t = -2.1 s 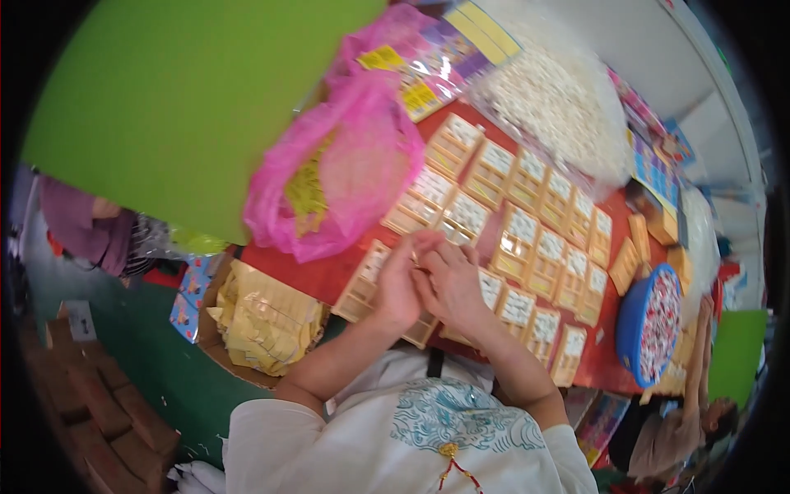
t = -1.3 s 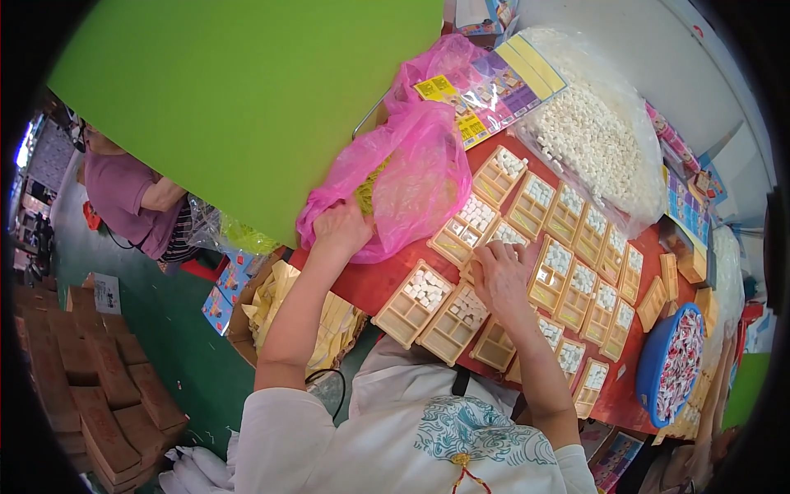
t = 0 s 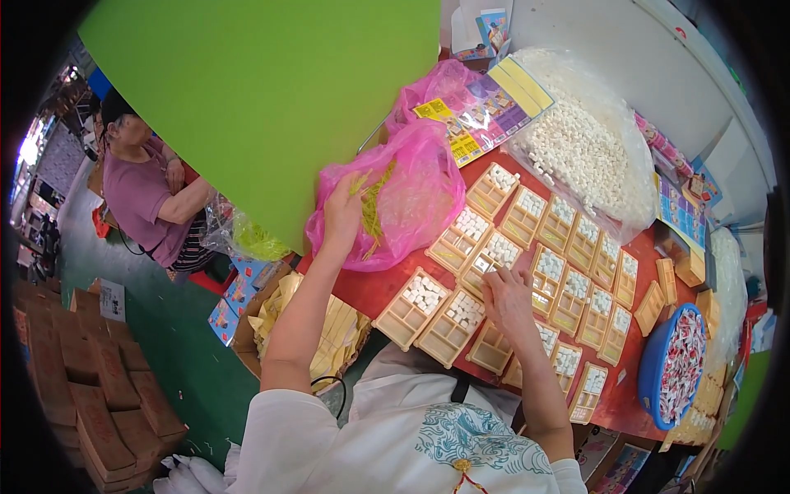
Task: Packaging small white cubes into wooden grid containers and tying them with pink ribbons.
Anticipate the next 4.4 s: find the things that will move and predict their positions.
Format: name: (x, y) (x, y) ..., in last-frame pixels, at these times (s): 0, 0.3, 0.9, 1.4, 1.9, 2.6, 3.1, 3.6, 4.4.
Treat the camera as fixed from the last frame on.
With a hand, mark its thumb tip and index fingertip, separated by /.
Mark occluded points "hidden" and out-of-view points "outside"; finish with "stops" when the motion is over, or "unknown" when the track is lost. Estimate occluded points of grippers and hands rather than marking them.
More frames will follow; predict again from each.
bunch of thin yellow-green sticks: (365, 193) (367, 200) (378, 229) (437, 308) (443, 327) (388, 382) (385, 375) (420, 387) (437, 376)
left hand: (356, 196)/(360, 176) (358, 193)/(367, 188) (369, 214)/(380, 213) (437, 287)/(447, 290) (449, 310)/(458, 314) (398, 364)/(404, 371) (392, 355)/(399, 361) (434, 368)/(441, 376) (447, 356)/(455, 359)
right hand: (488, 287)/(488, 280) (485, 285)/(484, 279) (465, 280)/(464, 272) (458, 289)/(457, 283) (468, 300)/(470, 299) (416, 319)/(416, 314) (413, 335)/(412, 328) (457, 345)/(461, 346) (467, 368)/(470, 364)

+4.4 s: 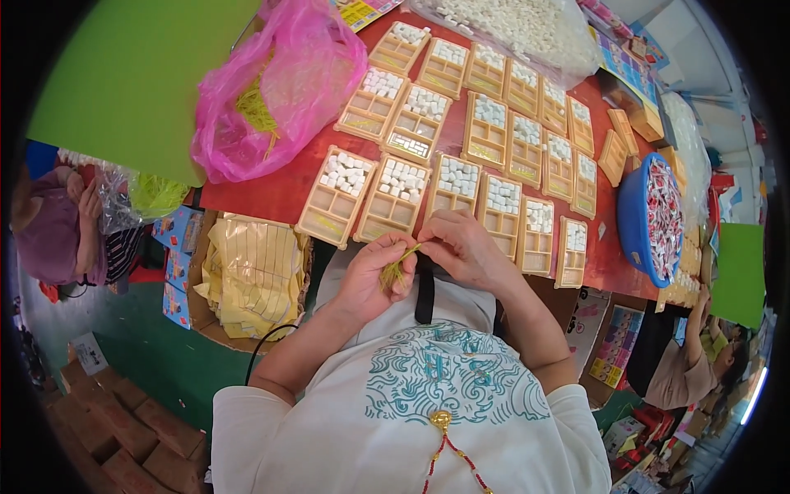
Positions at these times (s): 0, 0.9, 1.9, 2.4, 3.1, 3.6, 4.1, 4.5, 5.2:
bunch of thin yellow-green sticks: (394, 270) (426, 269) (465, 269) (463, 272) (463, 273) (489, 266) (492, 257) (495, 261) (493, 293)
left hand: (398, 242)/(408, 242) (434, 245)/(441, 242) (469, 251)/(477, 253) (466, 254)/(475, 255) (464, 256)/(475, 257) (496, 248)/(504, 248) (497, 238)/(506, 241) (499, 243)/(508, 245) (497, 286)/(511, 281)
right hand: (426, 250)/(428, 243) (464, 246)/(467, 243) (518, 245)/(519, 243) (516, 247)/(518, 243) (556, 256)/(558, 257) (552, 264)/(554, 261) (528, 265)/(529, 266) (537, 268)/(538, 269) (576, 276)/(578, 275)

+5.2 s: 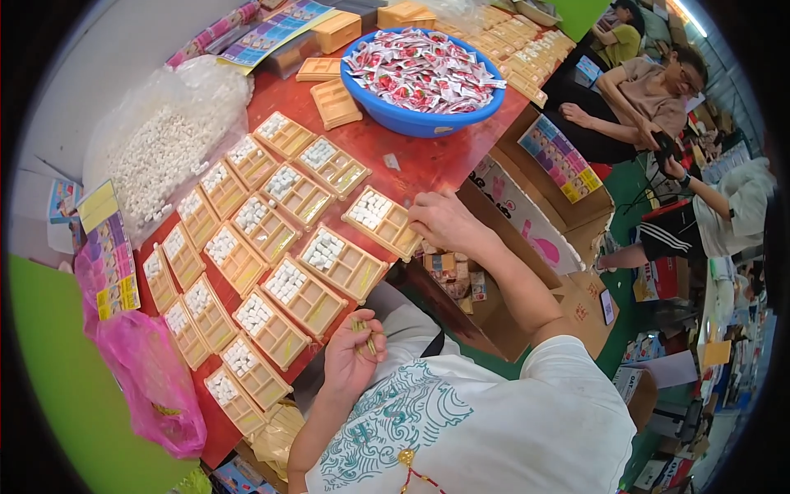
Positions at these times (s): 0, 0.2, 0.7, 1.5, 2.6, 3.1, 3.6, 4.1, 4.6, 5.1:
bunch of thin yellow-green sticks: (365, 337) (365, 336) (362, 335) (309, 326) (292, 347) (269, 388) (173, 417) hidden hidden hidden
left hand: (362, 330)/(367, 313) (361, 329)/(367, 313) (357, 327)/(364, 312) (300, 320)/(302, 305) (272, 328)/(281, 324) (246, 372)/(252, 363) (158, 413)/(158, 404) (198, 376)/(169, 361) (165, 371)/(150, 366) (157, 339)/(145, 333)
right hand: (416, 225)/(418, 221) (419, 227)/(419, 221) (412, 247)/(408, 237) (328, 323)/(328, 319) (304, 342)/(308, 332) (332, 308)/(329, 306) (333, 303)/(332, 301) (331, 304)/(329, 304) (334, 299)/(333, 297) (339, 295)/(337, 293)

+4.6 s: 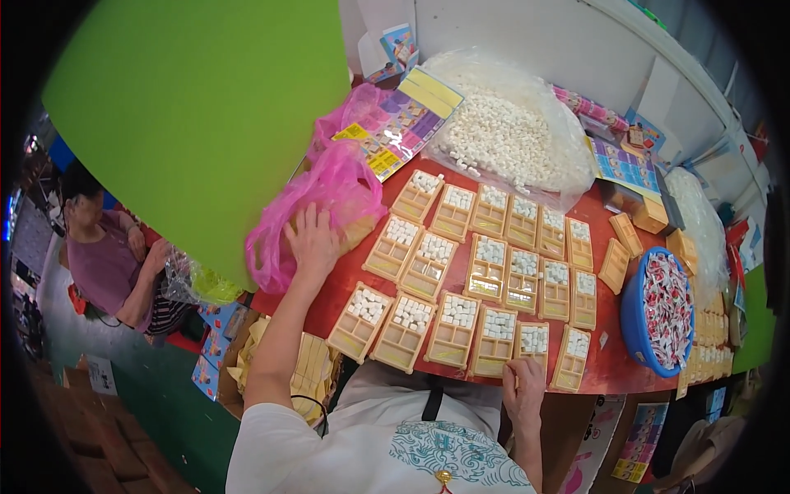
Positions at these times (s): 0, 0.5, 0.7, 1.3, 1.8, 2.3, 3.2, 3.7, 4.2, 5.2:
left hand: (331, 229)/(326, 210) (359, 212)/(356, 195) (390, 189)/(388, 184) (431, 172)/(428, 170) (433, 177)/(431, 175) (438, 176)/(436, 175) (480, 192)/(480, 189) (476, 152)/(480, 134) (415, 170)/(418, 162) (410, 189)/(412, 182)
right hand: (509, 368)/(511, 367) (511, 370)/(513, 367) (517, 363)/(519, 363) (522, 344)/(524, 341) (517, 344)/(519, 340) (522, 323)/(524, 317) (521, 167)/(523, 163) (496, 205)/(497, 201) (498, 192)/(499, 187) (477, 154)/(477, 141)

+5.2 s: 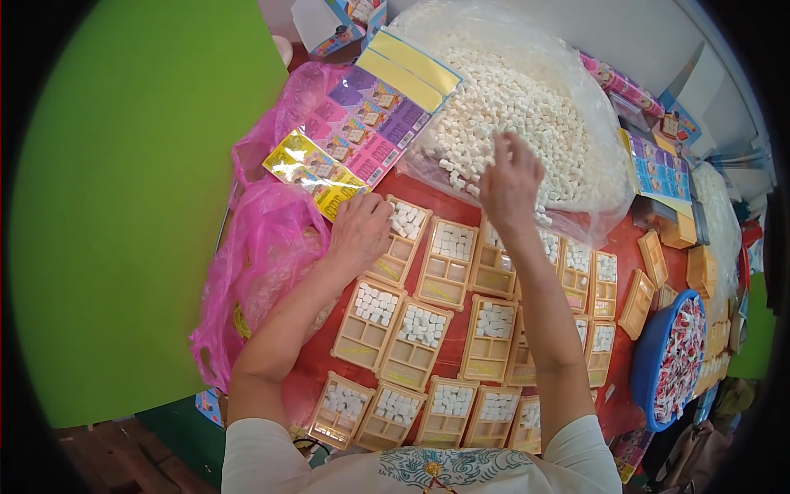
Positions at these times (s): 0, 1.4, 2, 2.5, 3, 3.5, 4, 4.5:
left hand: (385, 223)/(387, 213) (383, 247)/(386, 215) (388, 244)/(390, 210) (400, 257)/(402, 212) (399, 258)/(400, 212) (398, 252)/(398, 218) (402, 257)/(407, 216) (408, 257)/(411, 210)
right hand: (481, 168)/(481, 150) (407, 211)/(403, 206) (414, 216)/(404, 206) (428, 232)/(418, 222) (421, 222)/(421, 217) (414, 222)/(416, 217) (433, 220)/(429, 213) (476, 280)/(472, 267)

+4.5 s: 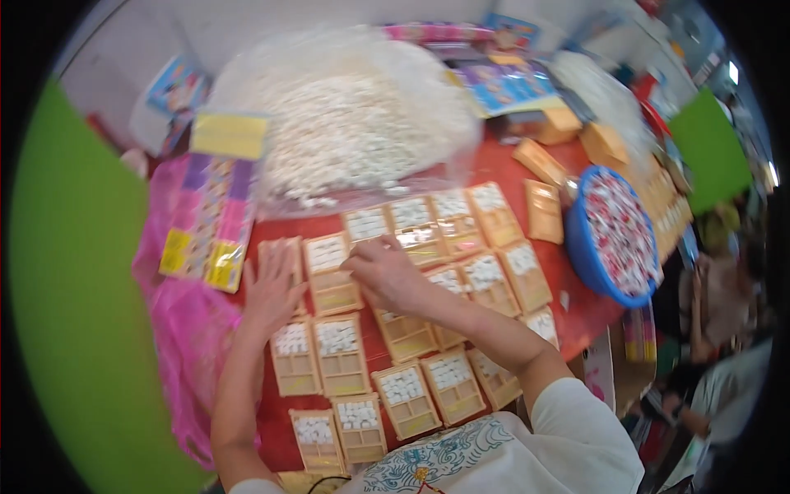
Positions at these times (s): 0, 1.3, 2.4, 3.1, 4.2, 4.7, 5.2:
left hand: (305, 286)/(287, 245) (438, 386)/(447, 358) (460, 381)/(467, 353) (454, 377)/(460, 353) (462, 375)/(467, 350) (462, 375)/(466, 351) unknown
right hand: (362, 276)/(351, 267) (519, 218)/(523, 212) (513, 129)/(517, 127) (508, 119)/(505, 128) (515, 128)/(512, 130) stops

